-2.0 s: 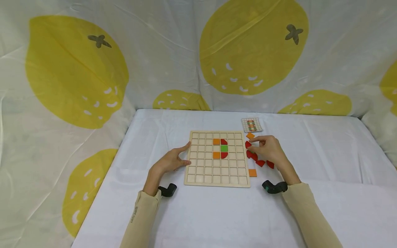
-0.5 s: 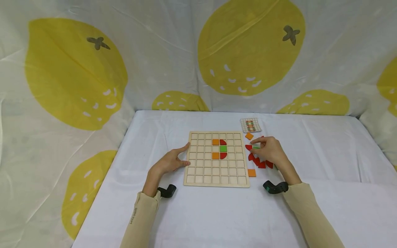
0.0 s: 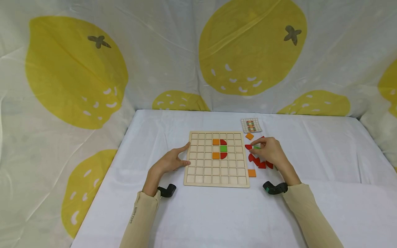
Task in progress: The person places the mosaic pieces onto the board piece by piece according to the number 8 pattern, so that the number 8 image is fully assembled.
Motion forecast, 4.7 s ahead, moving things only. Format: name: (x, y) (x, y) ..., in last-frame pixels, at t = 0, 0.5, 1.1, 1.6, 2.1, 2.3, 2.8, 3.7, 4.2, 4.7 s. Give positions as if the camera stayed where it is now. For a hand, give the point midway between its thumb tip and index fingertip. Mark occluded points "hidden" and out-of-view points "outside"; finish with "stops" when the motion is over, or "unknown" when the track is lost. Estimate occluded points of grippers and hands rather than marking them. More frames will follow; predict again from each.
red quarter-circle tile: (248, 147) (235, 147) (210, 155) stops
right hand: (247, 149) (234, 149) (207, 156) (205, 156) (205, 155) (205, 155) (207, 154) (256, 151) (254, 149) (252, 149)

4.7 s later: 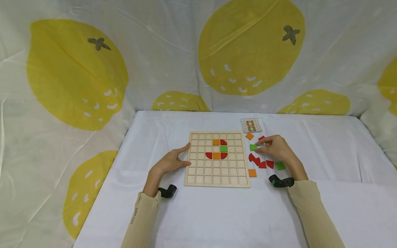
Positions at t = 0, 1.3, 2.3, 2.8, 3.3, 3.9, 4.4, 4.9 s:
green square tile: (253, 147) (211, 148) stops
red quarter-circle tile: (262, 138) (262, 138) (262, 138) (262, 138) (262, 139) (260, 139) (250, 144) (249, 144)
right hand: (252, 148) (208, 149) (205, 148) (218, 146) (252, 142) (258, 142) (247, 145) (246, 146)

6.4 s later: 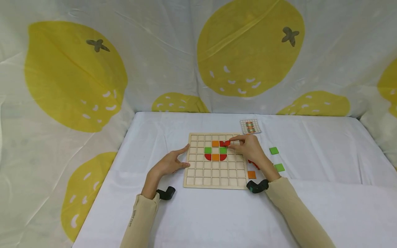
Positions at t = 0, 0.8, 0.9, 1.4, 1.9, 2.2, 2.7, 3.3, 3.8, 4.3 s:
red quarter-circle tile: (227, 143) (208, 144) stops
right hand: (225, 144) (205, 143) (205, 143) (206, 143) (229, 145) (246, 148) (263, 148) (269, 151) stops

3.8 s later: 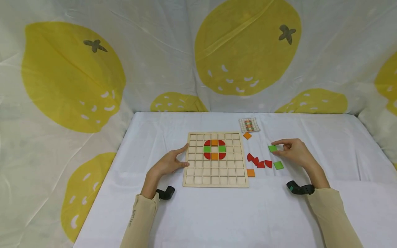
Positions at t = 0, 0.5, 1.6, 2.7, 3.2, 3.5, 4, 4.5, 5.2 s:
orange square tile: (247, 136) (247, 136) (247, 137) (252, 147) stops
red quarter-circle tile: (250, 157) (250, 157) (250, 157) (249, 157) (251, 154) (247, 151) (228, 162) (226, 163) (223, 163)
right hand: (270, 150) (267, 151) (245, 139) (246, 158) (250, 157) (244, 155) (225, 165) (223, 166) (220, 165)

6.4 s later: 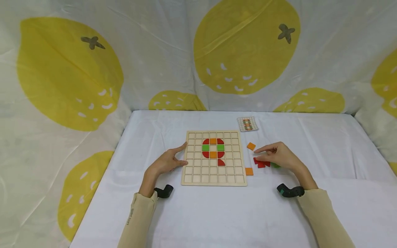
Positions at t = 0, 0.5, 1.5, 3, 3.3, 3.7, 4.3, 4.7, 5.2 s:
orange square tile: (251, 146) (251, 146) (251, 146) (251, 145) (252, 146) (228, 157) (218, 162) (215, 162) (213, 162)
red quarter-circle tile: (256, 161) (253, 157) (249, 155) stops
right hand: (252, 158) (250, 158) (244, 158) (251, 148) (250, 148) (227, 157) (215, 163) (212, 163) (211, 164)

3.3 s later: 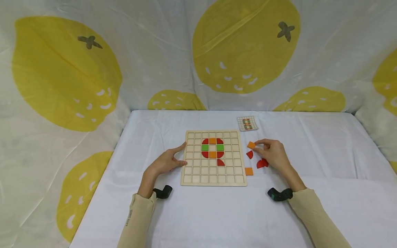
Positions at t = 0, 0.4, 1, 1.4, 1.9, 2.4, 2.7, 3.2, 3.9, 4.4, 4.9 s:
orange square tile: (251, 145) (228, 157) (217, 162) (215, 162) stops
right hand: (250, 147) (227, 157) (214, 163) (212, 163) (210, 164) (225, 157) (242, 151) (249, 155) (249, 154) (245, 155) (245, 153)

